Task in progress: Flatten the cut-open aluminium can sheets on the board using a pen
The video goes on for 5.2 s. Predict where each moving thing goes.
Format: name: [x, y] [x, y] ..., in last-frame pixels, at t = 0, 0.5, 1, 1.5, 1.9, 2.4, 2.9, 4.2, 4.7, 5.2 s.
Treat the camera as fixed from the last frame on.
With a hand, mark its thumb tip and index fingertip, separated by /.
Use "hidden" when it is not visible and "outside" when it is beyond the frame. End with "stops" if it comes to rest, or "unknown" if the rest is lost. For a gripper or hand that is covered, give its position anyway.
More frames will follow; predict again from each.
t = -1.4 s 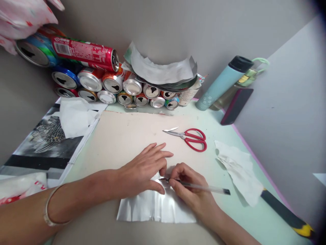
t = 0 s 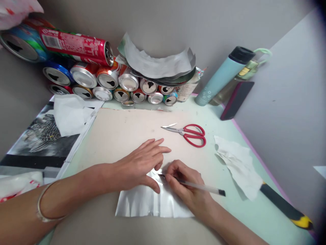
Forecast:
clear pen with black grip: [193, 184] [193, 185] [193, 185] [193, 186] [195, 188] [195, 188] [196, 189] [199, 187] [194, 164] [211, 190]
cut-open aluminium can sheet, silver and green: [155, 196] [155, 196] [155, 196] [156, 196] [156, 196] [156, 196] hidden [156, 196] [162, 194] [156, 184]
right hand: [168, 175]/[170, 180] [168, 174]/[171, 180] [168, 173]/[171, 180] [169, 173]/[171, 180] [171, 173]/[174, 183] [171, 171]/[174, 183] [170, 173]/[174, 182] [172, 170]/[177, 182] [187, 155]/[188, 162] [192, 171]/[182, 167]

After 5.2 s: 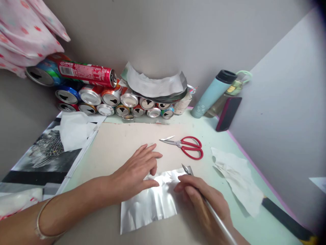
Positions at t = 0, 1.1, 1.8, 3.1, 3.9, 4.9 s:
clear pen with black grip: [208, 205] [199, 185] [230, 175] [193, 213] [193, 210] [190, 208]
cut-open aluminium can sheet, silver and green: [154, 199] [160, 197] [161, 194] [159, 200] [159, 201] [158, 202]
crumpled white tissue: [237, 178] [237, 178] [234, 164] [229, 176] stops
left hand: [158, 184]/[152, 177] [170, 188]/[164, 188] [147, 189]/[157, 185] [147, 215]/[163, 169] [156, 226]/[165, 170] [156, 225]/[164, 170]
right hand: [189, 185]/[180, 181] [186, 179]/[180, 185] [222, 164]/[222, 168] [168, 210]/[163, 217] [169, 197]/[176, 208] [168, 194]/[174, 205]

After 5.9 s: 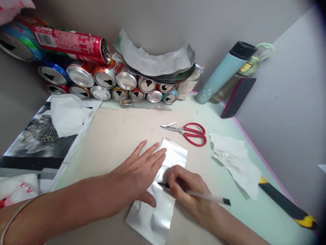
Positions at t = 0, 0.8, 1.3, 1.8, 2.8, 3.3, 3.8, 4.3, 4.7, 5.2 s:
clear pen with black grip: [194, 193] [194, 194] [195, 189] [196, 192] [197, 193] [197, 193] [197, 191] [199, 191] [213, 171] [213, 182]
cut-open aluminium can sheet, silver and green: [159, 188] [158, 187] [159, 186] [159, 186] [159, 187] [159, 187] [159, 188] [159, 188] [159, 186] [165, 176]
left hand: [158, 209]/[164, 156] [158, 208]/[165, 156] [159, 208]/[165, 157] [156, 209]/[164, 156] [159, 207]/[165, 156] [159, 207]/[165, 157] [156, 206]/[165, 157] [154, 209]/[166, 159] [149, 206]/[169, 161] [153, 142]/[163, 133]
right hand: [170, 181]/[176, 190] [171, 178]/[176, 188] [172, 178]/[178, 187] [173, 179]/[179, 190] [172, 178]/[179, 188] [173, 177]/[180, 188] [173, 174]/[179, 185] [173, 176]/[180, 185] [195, 162]/[193, 165] [194, 161]/[185, 163]

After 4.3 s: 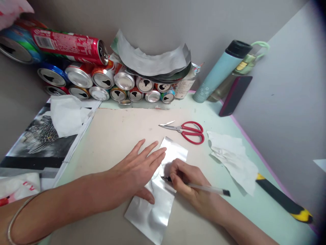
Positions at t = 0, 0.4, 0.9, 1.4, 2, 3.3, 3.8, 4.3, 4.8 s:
clear pen with black grip: [196, 186] [209, 167] [209, 178] [192, 176] [210, 185] [200, 175] [198, 181] stops
cut-open aluminium can sheet, silver and green: [158, 186] [158, 183] [163, 173] [162, 173] [174, 169] [155, 177] stops
left hand: [153, 206]/[165, 157] [148, 203]/[168, 159] [151, 140]/[161, 132] [153, 160]/[162, 142] [162, 171]/[175, 143] [162, 199]/[171, 152] [159, 198]/[170, 152] stops
right hand: [171, 173]/[178, 182] [192, 159]/[190, 162] [191, 158]/[182, 160] [178, 168]/[173, 159] [186, 178]/[179, 156] [180, 167]/[191, 173] [180, 173]/[190, 179] stops

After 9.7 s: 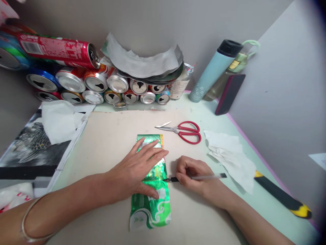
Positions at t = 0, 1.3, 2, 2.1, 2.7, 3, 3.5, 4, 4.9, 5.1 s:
clear pen with black grip: [196, 178] [195, 180] [194, 183] [194, 180] [194, 183] stops
left hand: [161, 199]/[168, 155] [161, 199]/[168, 155] [160, 188]/[165, 151] stops

